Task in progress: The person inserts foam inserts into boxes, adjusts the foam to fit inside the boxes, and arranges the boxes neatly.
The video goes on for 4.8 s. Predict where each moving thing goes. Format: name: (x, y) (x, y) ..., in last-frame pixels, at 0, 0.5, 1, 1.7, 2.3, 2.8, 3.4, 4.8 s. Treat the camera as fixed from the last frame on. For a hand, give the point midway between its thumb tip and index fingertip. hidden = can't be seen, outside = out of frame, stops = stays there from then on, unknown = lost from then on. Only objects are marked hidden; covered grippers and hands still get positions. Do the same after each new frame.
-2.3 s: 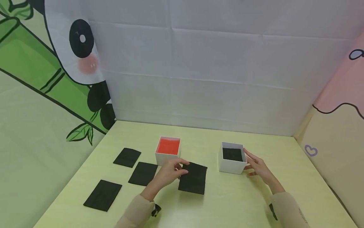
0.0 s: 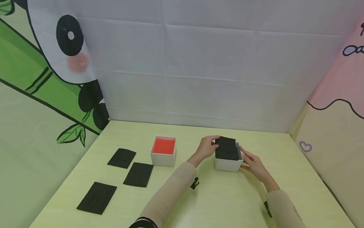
black foam insert: (226, 148) (228, 148) (230, 149) (230, 149) (230, 150) (231, 151) (234, 151) (230, 153)
left hand: (214, 140) (216, 140) (218, 143) (218, 146) (218, 149) (223, 150) (231, 151) (221, 153)

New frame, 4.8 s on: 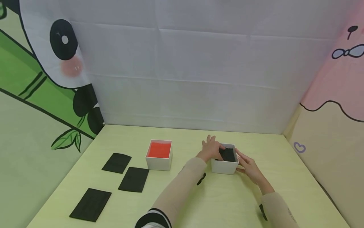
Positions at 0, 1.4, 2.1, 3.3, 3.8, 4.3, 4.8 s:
left hand: (219, 154) (216, 154) (217, 153) (208, 161) (201, 167) (193, 171) (187, 176)

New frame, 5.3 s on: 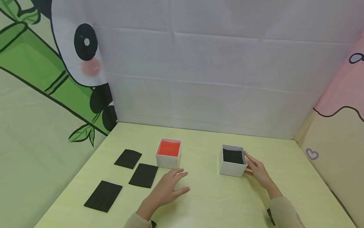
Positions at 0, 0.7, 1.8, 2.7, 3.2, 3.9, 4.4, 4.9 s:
left hand: (184, 180) (169, 177) (141, 171) (135, 180) (135, 180) (136, 180) (136, 179) (132, 174)

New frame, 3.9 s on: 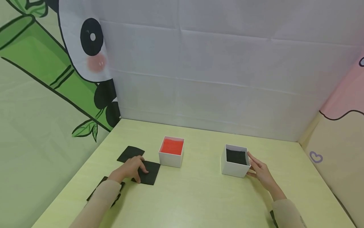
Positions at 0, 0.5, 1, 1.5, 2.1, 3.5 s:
black foam insert: (147, 174) (147, 173) (145, 172) (147, 174) (151, 178) (190, 183)
left hand: (139, 177) (140, 176) (136, 171) (137, 167) (143, 169) (179, 176)

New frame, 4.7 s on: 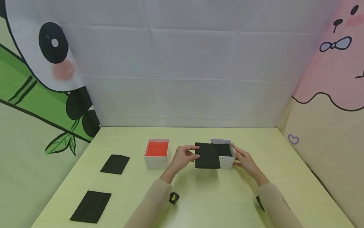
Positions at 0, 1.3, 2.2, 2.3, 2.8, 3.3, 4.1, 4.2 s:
black foam insert: (208, 156) (222, 146) stops
left hand: (195, 151) (210, 143) (211, 144) (211, 144) (211, 145) (211, 149) (220, 146) (221, 146)

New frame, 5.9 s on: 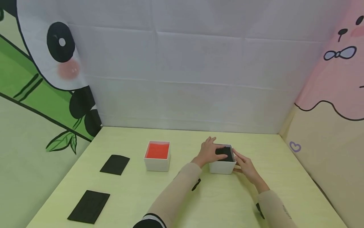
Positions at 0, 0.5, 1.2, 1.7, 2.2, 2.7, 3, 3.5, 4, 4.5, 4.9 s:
left hand: (220, 150) (217, 152) (211, 156) (204, 165) (196, 172) (178, 180) (165, 182) (142, 184) (124, 184) (109, 183) (105, 186)

